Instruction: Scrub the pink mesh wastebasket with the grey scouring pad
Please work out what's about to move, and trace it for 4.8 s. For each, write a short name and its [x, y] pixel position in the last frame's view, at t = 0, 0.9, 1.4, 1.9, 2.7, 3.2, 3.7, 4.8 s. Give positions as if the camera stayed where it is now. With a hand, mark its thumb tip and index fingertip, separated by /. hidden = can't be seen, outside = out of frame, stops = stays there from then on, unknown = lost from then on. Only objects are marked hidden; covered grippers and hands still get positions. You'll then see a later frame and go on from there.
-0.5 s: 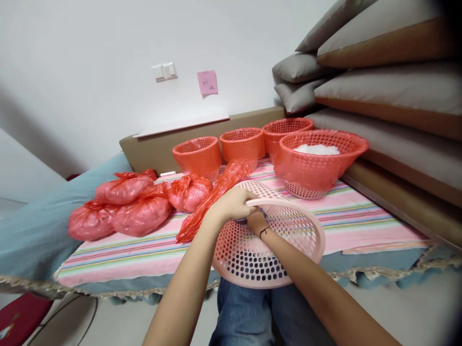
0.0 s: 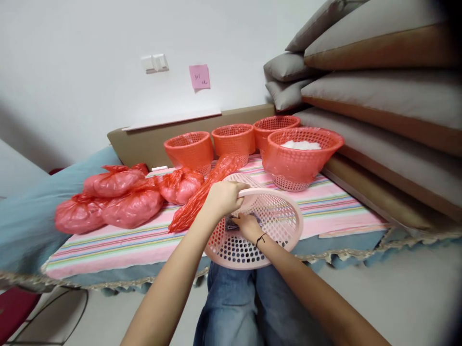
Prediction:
pink mesh wastebasket: [256, 223] [252, 221] [253, 225] [260, 222] [262, 223] [258, 225] [266, 218] [258, 218]
grey scouring pad: hidden [249, 261] [279, 259] [239, 207] [238, 245] [280, 261] [245, 211] [253, 262]
left hand: [240, 195]/[249, 188] [212, 235]/[205, 219] [209, 227]/[221, 205] [218, 237]/[218, 219] [217, 235]/[221, 216] [215, 227]/[227, 204] [231, 236]/[225, 216] [217, 231]/[217, 222]

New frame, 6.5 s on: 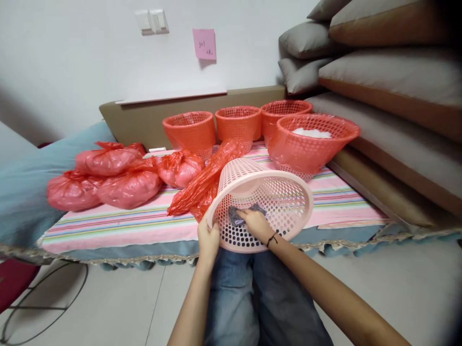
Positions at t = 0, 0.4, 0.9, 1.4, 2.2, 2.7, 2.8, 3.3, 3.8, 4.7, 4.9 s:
pink mesh wastebasket: [260, 207] [259, 208] [266, 207] [271, 206] [268, 206] [264, 207] [262, 207] [264, 208] [266, 206] [259, 208] [261, 211]
grey scouring pad: [243, 214] [262, 251] [256, 219] [264, 229] [276, 247] [248, 222] [243, 205] [245, 197] [259, 241] [247, 203] [246, 194]
left hand: [218, 220]/[218, 206] [213, 214]/[219, 198] [227, 216]/[217, 193] [228, 223]/[229, 204] [222, 214]/[227, 195] [226, 211]/[212, 189] [225, 218]/[210, 200] [220, 225]/[218, 211] [222, 222]/[222, 206] [219, 222]/[213, 212] [216, 222]/[215, 209]
right hand: [246, 219]/[235, 212] [260, 263]/[246, 259] [272, 222]/[253, 211] unknown

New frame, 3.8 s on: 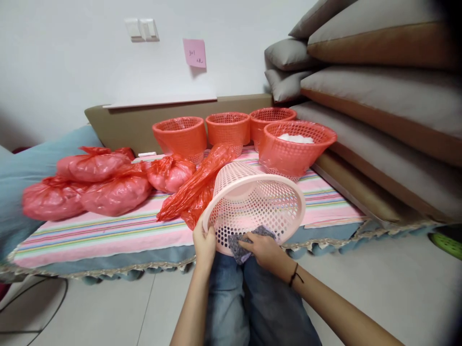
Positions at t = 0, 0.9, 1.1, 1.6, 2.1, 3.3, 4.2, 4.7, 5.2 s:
grey scouring pad: [249, 243] [236, 207] [235, 197] [230, 204] [248, 256] hidden [261, 251] [271, 243] [235, 195]
left hand: [212, 226]/[211, 210] [209, 226]/[203, 216] [205, 226]/[205, 214] [206, 224]/[210, 205] [208, 221]/[212, 206] [217, 226]/[216, 207] [218, 220]/[221, 202] [213, 210]/[215, 186] [212, 228]/[209, 213]
right hand: [252, 248]/[238, 243] [247, 207]/[234, 199] [231, 199]/[229, 192] [223, 210]/[224, 203] [248, 264]/[237, 259] unknown

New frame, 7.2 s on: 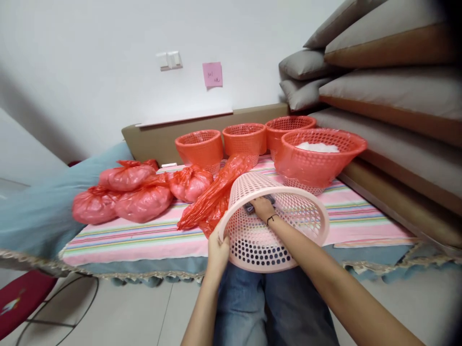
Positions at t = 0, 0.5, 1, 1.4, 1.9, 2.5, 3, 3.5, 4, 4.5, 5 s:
pink mesh wastebasket: [273, 223] [278, 221] [279, 223] [279, 223] [282, 222] [282, 221] [285, 221] [267, 222] [261, 223] stops
grey scouring pad: [255, 205] [256, 228] [297, 265] [280, 261] [258, 209] [263, 236] [281, 274] [296, 254] [265, 245] [272, 249] [273, 250]
left hand: [229, 234]/[229, 216] [232, 232]/[236, 211] [233, 224]/[246, 204] [241, 221]/[239, 197] [236, 242]/[238, 215] [239, 239]/[241, 213] [239, 231]/[246, 206] [227, 219]/[240, 196] [227, 224]/[215, 202] [279, 264]/[261, 235] [277, 271]/[259, 235]
right hand: [243, 208]/[244, 200] [258, 230]/[256, 226] [293, 278]/[289, 283] [295, 255]/[278, 254] [255, 208]/[252, 205] [271, 239]/[259, 233] [286, 281]/[266, 274] [296, 262]/[281, 261] [266, 244]/[264, 226] [280, 240]/[274, 235] [273, 246]/[272, 242]

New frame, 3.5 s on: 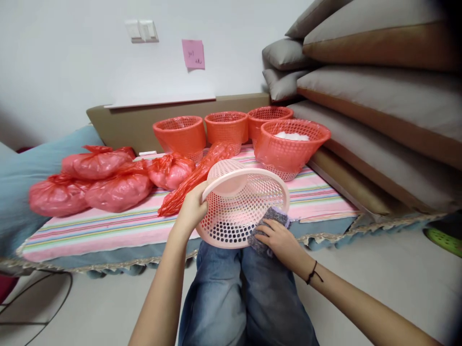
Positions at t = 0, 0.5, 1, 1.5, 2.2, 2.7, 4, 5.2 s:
grey scouring pad: [267, 230] [241, 224] [247, 226] [247, 227] [240, 228] [242, 230] [246, 229] hidden
left hand: [206, 202]/[218, 180] [206, 207]/[194, 187] [252, 238]/[238, 216] [250, 244]/[236, 216] [241, 234]/[232, 215] [239, 234]/[233, 217] [244, 240]/[238, 230] [225, 171]/[239, 170]
right hand: [267, 237]/[255, 237] [241, 223]/[241, 208] [254, 218]/[249, 215] [247, 223]/[247, 221] [242, 227]/[241, 223] [248, 223]/[248, 224] [252, 223]/[248, 217] unknown

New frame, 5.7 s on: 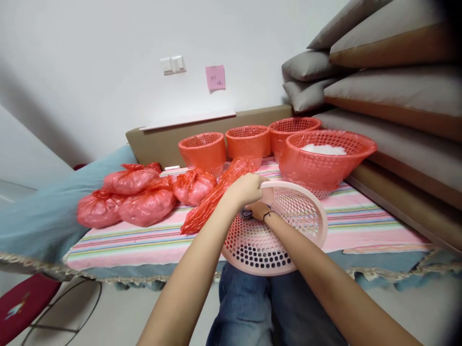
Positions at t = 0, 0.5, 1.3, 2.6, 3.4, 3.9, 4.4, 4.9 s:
grey scouring pad: hidden [253, 256] [270, 275] [252, 213] [265, 245] [277, 273] [268, 255] hidden
left hand: [254, 191]/[270, 191] [262, 200]/[279, 194] [232, 225]/[227, 207] [235, 251]/[233, 230] [237, 249]/[231, 232] [233, 247]/[237, 228] [235, 237]/[227, 218] [236, 248]/[231, 231]

